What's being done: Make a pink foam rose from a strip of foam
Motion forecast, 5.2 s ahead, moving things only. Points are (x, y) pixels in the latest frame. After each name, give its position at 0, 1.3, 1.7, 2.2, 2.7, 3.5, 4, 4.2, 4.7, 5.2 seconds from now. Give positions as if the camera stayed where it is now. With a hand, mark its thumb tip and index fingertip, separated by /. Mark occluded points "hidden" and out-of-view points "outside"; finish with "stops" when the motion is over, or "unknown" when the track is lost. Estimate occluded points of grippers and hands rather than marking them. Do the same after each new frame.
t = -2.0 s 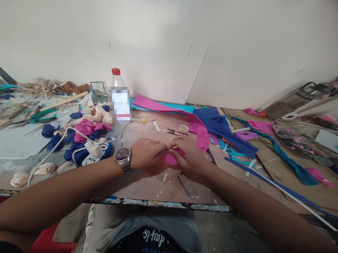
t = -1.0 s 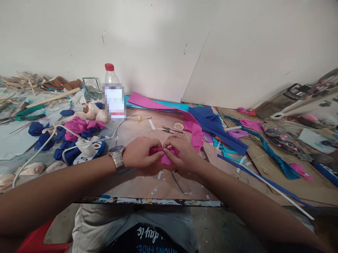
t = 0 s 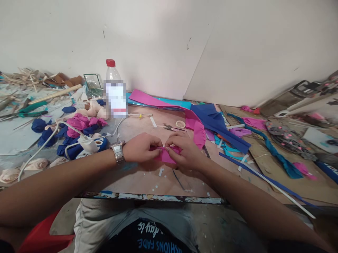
small pink foam strip: (165, 155) (158, 156) (161, 155) (166, 153) (168, 155) (165, 153) (167, 154) (166, 153) (165, 153) (161, 152)

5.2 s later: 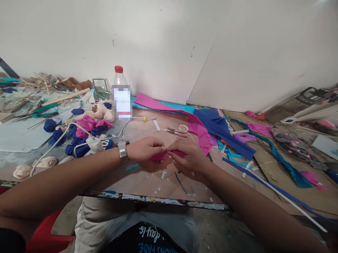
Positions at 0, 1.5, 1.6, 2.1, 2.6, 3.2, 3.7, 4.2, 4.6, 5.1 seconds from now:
small pink foam strip: (164, 155) (166, 156) (166, 157) (166, 155) (170, 154) (169, 154) (169, 154) (169, 152) (170, 151) (168, 153)
left hand: (169, 150)/(164, 160) (165, 158)/(164, 163) (167, 157)/(165, 163) (169, 152)/(163, 158) (167, 151)/(164, 153) (166, 151)/(164, 152) (167, 152)/(164, 154) (167, 150)/(163, 155) (167, 150)/(163, 156) (170, 149)/(165, 159)

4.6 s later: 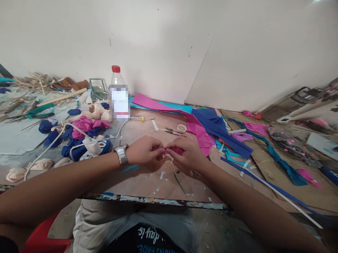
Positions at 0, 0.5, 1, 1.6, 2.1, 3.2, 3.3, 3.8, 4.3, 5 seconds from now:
small pink foam strip: (168, 151) (166, 153) (167, 152) (173, 150) stops

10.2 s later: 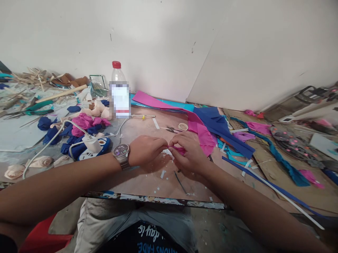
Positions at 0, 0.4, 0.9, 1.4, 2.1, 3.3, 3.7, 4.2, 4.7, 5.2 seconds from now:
left hand: (167, 149)/(164, 148) (168, 149)/(164, 152) (172, 144)/(167, 155) (171, 150)/(167, 158) (173, 145)/(166, 155) (173, 147)/(167, 154) (170, 145)/(167, 155) (173, 148)/(170, 154) (166, 149)/(164, 151) (169, 145)/(167, 146)

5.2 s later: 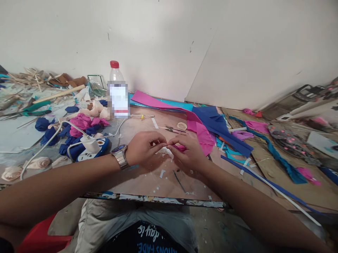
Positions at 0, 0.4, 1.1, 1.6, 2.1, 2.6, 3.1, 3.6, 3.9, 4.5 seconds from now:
right hand: (168, 146)/(168, 147) (168, 144)/(170, 145) (168, 145)/(169, 144) (169, 145)/(171, 147) (169, 146)/(170, 147) (169, 145)/(172, 146) (170, 146)/(172, 148) (169, 146)/(170, 147) (171, 144)/(172, 145) (171, 143)/(174, 142)

